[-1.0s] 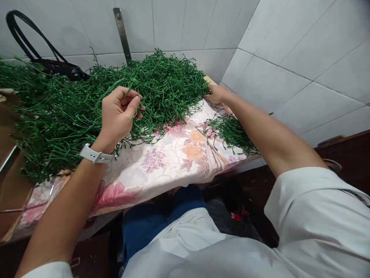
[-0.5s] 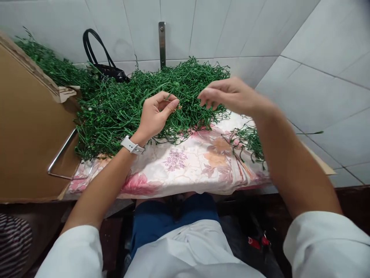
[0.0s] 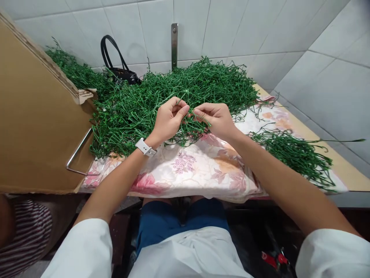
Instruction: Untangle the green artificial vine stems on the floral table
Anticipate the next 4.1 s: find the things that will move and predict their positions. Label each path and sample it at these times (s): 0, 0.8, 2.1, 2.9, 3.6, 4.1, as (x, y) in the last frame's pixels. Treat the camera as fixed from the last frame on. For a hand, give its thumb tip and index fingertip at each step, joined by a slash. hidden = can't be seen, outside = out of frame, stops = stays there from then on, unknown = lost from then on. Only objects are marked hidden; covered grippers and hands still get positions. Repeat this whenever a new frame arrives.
green artificial stem with long leaf: (186, 100) (191, 117) (183, 103) (186, 108) (178, 95) (185, 103)
small bunch of thin green stems: hidden hidden hidden hidden (206, 123) (206, 131)
left hand: (196, 105)/(185, 110) (186, 120)/(190, 123) (196, 112)/(188, 114) (204, 125)/(182, 121) (192, 108)/(189, 107) (200, 118)/(191, 115)
right hand: (192, 112)/(193, 118) (194, 124)/(200, 128) (187, 118)/(191, 119) (187, 123)/(197, 125) (195, 115)/(209, 112) (190, 120)/(195, 125)

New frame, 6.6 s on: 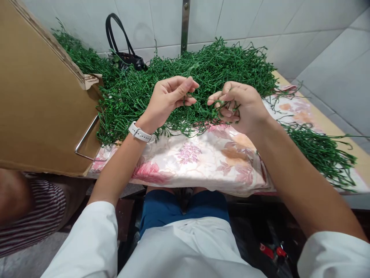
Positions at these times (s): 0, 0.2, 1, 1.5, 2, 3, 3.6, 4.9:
green artificial stem with long leaf: (190, 80) (199, 81) (203, 94) (177, 75) (195, 77) (208, 94) (210, 80) (213, 95)
small bunch of thin green stems: (224, 109) (224, 114) (214, 124) (217, 116) (208, 114) (220, 100) (224, 98) (213, 108)
left hand: (196, 76)/(194, 90) (207, 89)/(202, 99) (215, 92)/(200, 107) (172, 59)/(181, 69) (201, 76)/(204, 81) (215, 102)/(196, 118) (206, 88)/(193, 100) (214, 99)/(202, 108)
right hand: (214, 99)/(230, 98) (207, 99)/(213, 98) (202, 117)/(209, 124) (206, 107)/(217, 107) (192, 107)/(201, 112) (211, 93)/(215, 99) (209, 89)/(208, 102) (204, 109)/(205, 109)

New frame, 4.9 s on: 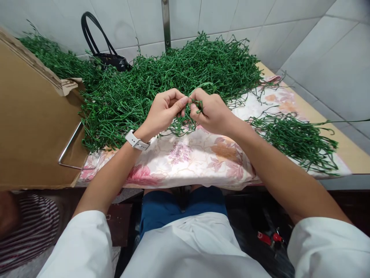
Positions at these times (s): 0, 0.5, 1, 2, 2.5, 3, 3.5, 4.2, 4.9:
green artificial stem with long leaf: (195, 93) (201, 89) (193, 98) (196, 85) (203, 91) (205, 79) (175, 58) (200, 84) (154, 61)
small bunch of thin green stems: (198, 106) (199, 112) (197, 118) (205, 112) (198, 117) (198, 114) (205, 110) (198, 112) (203, 107)
left hand: (195, 98)/(186, 107) (192, 95)/(182, 104) (184, 96)/(181, 104) (190, 89)/(182, 99) (194, 94)/(185, 104) (195, 89)/(184, 104) (172, 74)/(168, 85) (189, 97)/(188, 96) (161, 78)/(161, 87)
right hand: (190, 108)/(191, 108) (184, 98)/(192, 109) (179, 107)/(192, 113) (191, 95)/(193, 97) (180, 110)/(195, 111) (189, 110)/(197, 112) (191, 92)/(205, 100) (185, 94)/(190, 106) (185, 112)/(189, 118)

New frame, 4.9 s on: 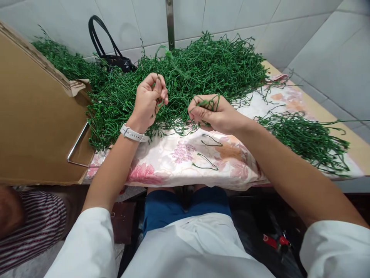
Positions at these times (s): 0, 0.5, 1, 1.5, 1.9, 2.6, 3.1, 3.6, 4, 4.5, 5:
green artificial stem with long leaf: (159, 62) (195, 65) (177, 68) (173, 83) (169, 81) (173, 70) (174, 70) (179, 68) (179, 66) (186, 65) (186, 65)
small bunch of thin green stems: (208, 107) (206, 103) (203, 105) (198, 110) (194, 113) (202, 149) (210, 141) (196, 162) (200, 156) (295, 120) hidden
left hand: (165, 78)/(165, 87) (191, 88)/(184, 93) (180, 88)/(180, 92) (178, 97)/(174, 93) (174, 98)/(169, 91) (173, 84)/(175, 91) (175, 87)/(176, 92) (176, 86)/(178, 90) (180, 86)/(176, 89) (189, 87)/(179, 90) (186, 85)/(180, 89)
right hand: (189, 111)/(194, 117) (182, 104)/(196, 105) (181, 105)/(195, 113) (179, 108)/(192, 119) (174, 119)/(192, 127) (203, 148)/(203, 144) (211, 141)/(209, 137) (203, 160)/(205, 162) (208, 158)/(207, 157) (295, 124)/(300, 125) (290, 138)/(299, 111)

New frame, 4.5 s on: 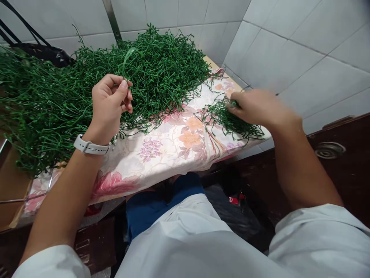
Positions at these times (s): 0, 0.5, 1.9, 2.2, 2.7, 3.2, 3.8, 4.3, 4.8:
green artificial stem with long leaf: (126, 59) (127, 59) (140, 68) (166, 91) (215, 39) hidden hidden hidden hidden
left hand: (136, 83)/(128, 87) (134, 81)/(129, 86) (144, 90)/(138, 95) (163, 108)/(155, 111) (159, 102)/(157, 105) (159, 113)/(159, 114) (155, 115)/(158, 118) (157, 124)/(161, 125) (145, 103)/(143, 94)
right hand: (229, 109)/(233, 109) (229, 120)/(231, 99) (226, 100)/(225, 102) (196, 106)/(192, 86) (222, 43)/(227, 58) (218, 65)/(228, 71) (191, 73)/(204, 77) (161, 58)/(172, 63) (138, 60)/(161, 67)

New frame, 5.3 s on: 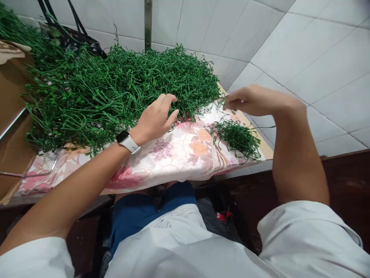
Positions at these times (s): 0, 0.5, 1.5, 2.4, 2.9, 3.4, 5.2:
tangled clump of green vine stems: hidden hidden (203, 66) (179, 110) (183, 129) (191, 128) hidden
left hand: (175, 112)/(176, 104) (172, 116)/(173, 111) (176, 107)/(168, 84) (181, 102)/(170, 111) (186, 133)/(183, 129) (190, 139)/(189, 123) (187, 136)/(190, 129)

